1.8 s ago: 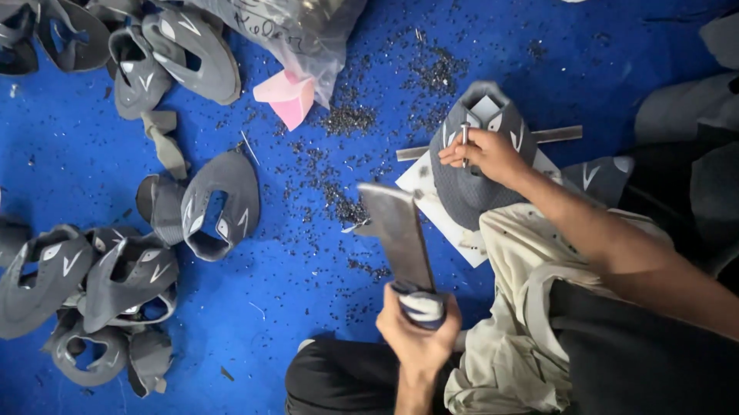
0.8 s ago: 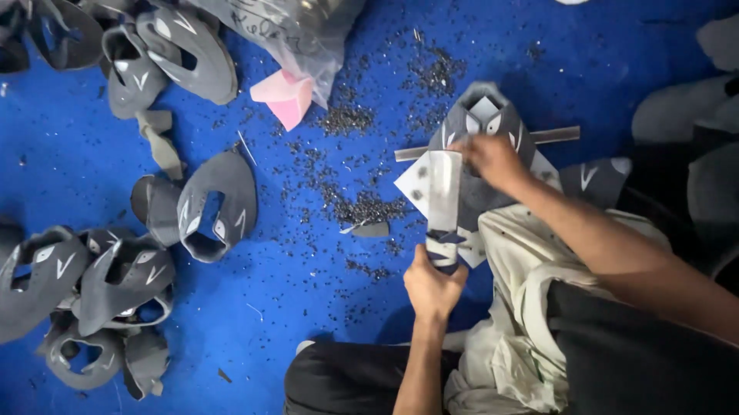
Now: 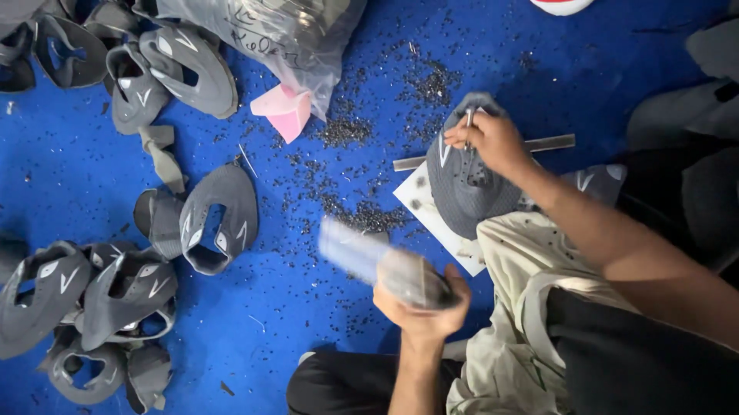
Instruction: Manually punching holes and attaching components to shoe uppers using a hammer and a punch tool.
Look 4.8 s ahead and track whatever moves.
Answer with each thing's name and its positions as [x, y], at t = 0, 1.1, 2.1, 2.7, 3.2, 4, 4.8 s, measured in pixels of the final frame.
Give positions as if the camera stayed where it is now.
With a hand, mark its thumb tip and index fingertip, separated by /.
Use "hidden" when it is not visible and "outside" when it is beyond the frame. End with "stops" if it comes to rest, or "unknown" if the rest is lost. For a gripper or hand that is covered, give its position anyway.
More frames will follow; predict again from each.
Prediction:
flat metal hammering bar with wrapped handle: [381, 265] [424, 310] [422, 314] stops
small metal hole punch: [469, 127] [538, 101] hidden hidden hidden hidden [470, 164]
gray shoe upper: [473, 175] [121, 382] stops
gray shoe upper: hidden hidden outside [445, 179] [473, 167] [460, 176] [459, 181]
left hand: [450, 266]/[431, 264] [439, 358]/[398, 341] [397, 255]/[406, 252] [415, 184]/[405, 174] [424, 196]/[443, 180] [469, 249]/[466, 219] [457, 362]/[417, 328]
right hand: [462, 126]/[458, 132] [543, 85]/[531, 91] outside [484, 192]/[512, 156] [534, 159]/[495, 124] [513, 213]/[476, 186] [462, 171]/[461, 174]

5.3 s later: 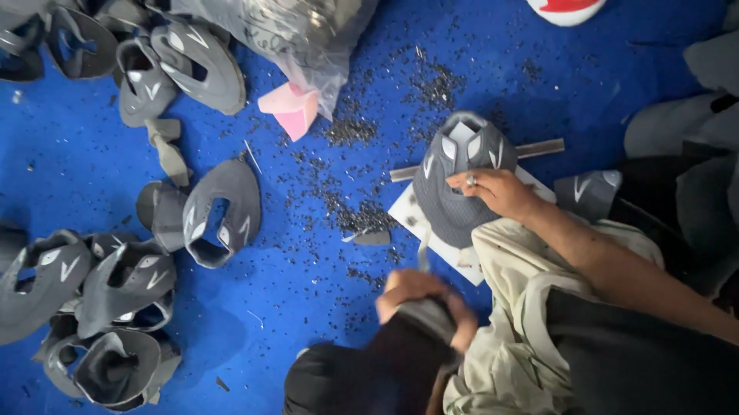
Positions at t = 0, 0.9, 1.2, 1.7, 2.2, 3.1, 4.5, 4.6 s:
flat metal hammering bar with wrapped handle: [398, 357] [451, 230] [426, 229] [444, 220] [459, 199] [411, 237] [415, 222] [392, 242]
small metal hole punch: [471, 182] [468, 179] [471, 144] [476, 150] [483, 135] [495, 106] [456, 140] [454, 140]
left hand: [456, 298]/[436, 291] [466, 263]/[439, 247] [455, 276]/[435, 268] [464, 267]/[444, 257] [468, 255]/[441, 240] [445, 287]/[425, 274] [444, 265]/[424, 263] [443, 271]/[410, 265]
right hand: [466, 186]/[454, 179] [470, 177]/[458, 173] [470, 135]/[463, 141] [466, 157]/[459, 153] [469, 156]/[456, 149] [500, 96]/[487, 104] [451, 139]/[446, 144] [445, 139]/[443, 144]

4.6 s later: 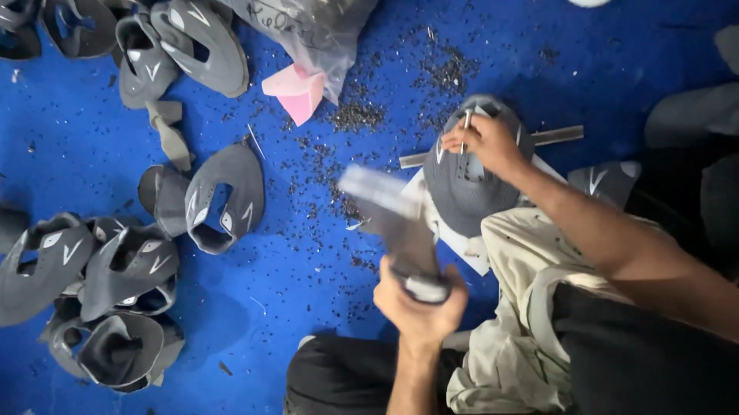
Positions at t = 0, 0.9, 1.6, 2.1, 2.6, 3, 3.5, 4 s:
flat metal hammering bar with wrapped handle: [402, 236] [435, 200] [434, 271] [447, 340] stops
small metal hole punch: [465, 130] [464, 135] [521, 88] [531, 118] [533, 97] hidden hidden hidden
gray shoe upper: [476, 171] [478, 173] [471, 168] [475, 168] [469, 146] [189, 219] [239, 260] [239, 260]
gray shoe upper: hidden hidden hidden [701, 116] [701, 116] [689, 128] [481, 163] [490, 150]
left hand: [453, 267]/[420, 260] [458, 249]/[433, 239] [455, 317]/[424, 311] [440, 144]/[434, 132] [431, 135]/[425, 134] [299, 246]/[292, 244] [447, 209]/[468, 186] [426, 231]/[446, 187]
right hand: [456, 129]/[454, 134] [460, 141]/[454, 134] [523, 83]/[512, 90] [509, 123]/[510, 114] [518, 99]/[516, 98] [652, 142]/[659, 109] [520, 224]/[504, 199] [483, 202]/[474, 125]

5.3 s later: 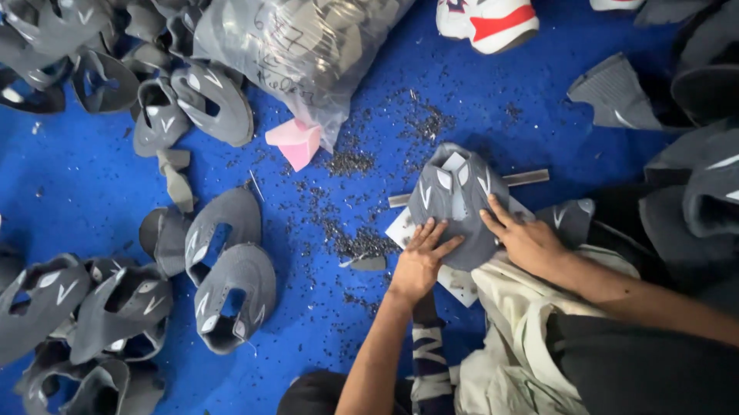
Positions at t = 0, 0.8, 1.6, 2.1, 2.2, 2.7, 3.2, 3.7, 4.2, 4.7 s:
flat metal hammering bar with wrapped handle: [428, 340] [428, 340] [428, 340] [428, 340] [428, 286] [447, 272] [458, 212] [428, 239] [437, 160] [440, 155]
small metal hole punch: hidden hidden [530, 196] [494, 169] [480, 172] [471, 191] [475, 199] [469, 188] [469, 170] [469, 156]
thin metal strip: [469, 188] [469, 188] [457, 197] [457, 184] stops
left hand: [444, 258]/[464, 238] [454, 287]/[460, 258] [426, 229]/[409, 206] [443, 311]/[402, 282] [462, 355]/[411, 310] [463, 361]/[423, 314] [470, 302]/[447, 289] [459, 300]/[427, 293] [452, 292]/[423, 284] [454, 277]/[431, 271]
right hand: [511, 243]/[486, 213] [500, 236]/[487, 210] [532, 195]/[525, 188] [484, 174]/[477, 173] [474, 178]/[467, 177] [467, 198]/[465, 199] [476, 207]/[465, 201] [463, 189]/[455, 191] [462, 169]/[456, 175] [469, 150]/[461, 156]

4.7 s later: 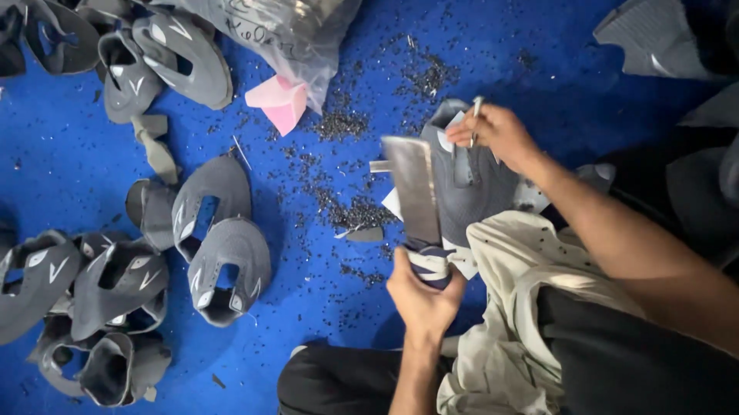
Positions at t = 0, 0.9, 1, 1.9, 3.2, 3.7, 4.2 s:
flat metal hammering bar with wrapped handle: [418, 210] [386, 327] [455, 181] [419, 255] [427, 209] [432, 202] [371, 327]
small metal hole punch: [475, 120] [467, 124] [465, 130] [448, 178] [454, 143] [452, 131] [449, 119]
left hand: [453, 264]/[428, 257] [454, 246]/[425, 237] [460, 233]/[434, 216] [442, 269]/[420, 267] [448, 262]/[422, 249] [446, 253]/[422, 240] [431, 237]/[412, 233]
right hand: [475, 113]/[466, 121] [470, 128]/[455, 125] [466, 140]/[453, 131] [448, 175]/[437, 172] [451, 149]/[444, 141] [447, 150]/[436, 142] [446, 124]/[439, 129]

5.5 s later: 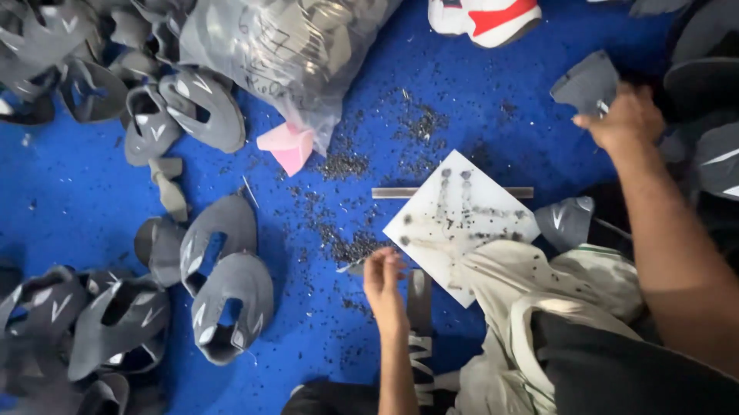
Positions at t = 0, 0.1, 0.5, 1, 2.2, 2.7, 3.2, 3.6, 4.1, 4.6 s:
flat metal hammering bar with wrapped handle: [420, 329] [420, 329] [420, 329] [420, 329] [420, 329] [419, 319] [443, 248] [363, 257] [395, 230] [420, 223]
small metal hole punch: [604, 110] [617, 100] [569, 102] [501, 104] [481, 179] [461, 201] [463, 194] [464, 187] [462, 175] [467, 166]
gray shoe upper: [595, 90] [594, 85] [429, 184] [450, 128] [454, 203] [453, 207] [454, 202] [452, 203] [454, 199] [463, 203]
left hand: [388, 261]/[389, 256] [403, 261]/[405, 257] [400, 227]/[370, 209] [428, 140]/[421, 132] [443, 312]/[424, 276] [451, 380]/[415, 347] [459, 306]/[438, 298] [446, 317]/[416, 314] [445, 294]/[424, 286] [454, 292]/[432, 281]
right hand: [581, 115]/[627, 81] [593, 112]/[640, 75] [489, 213]/[466, 212] [477, 130]/[476, 105] [476, 186]/[469, 182] [457, 209]/[456, 211] [464, 219]/[451, 209] [458, 197]/[456, 204] [459, 173]/[455, 180] [464, 164]/[456, 167]

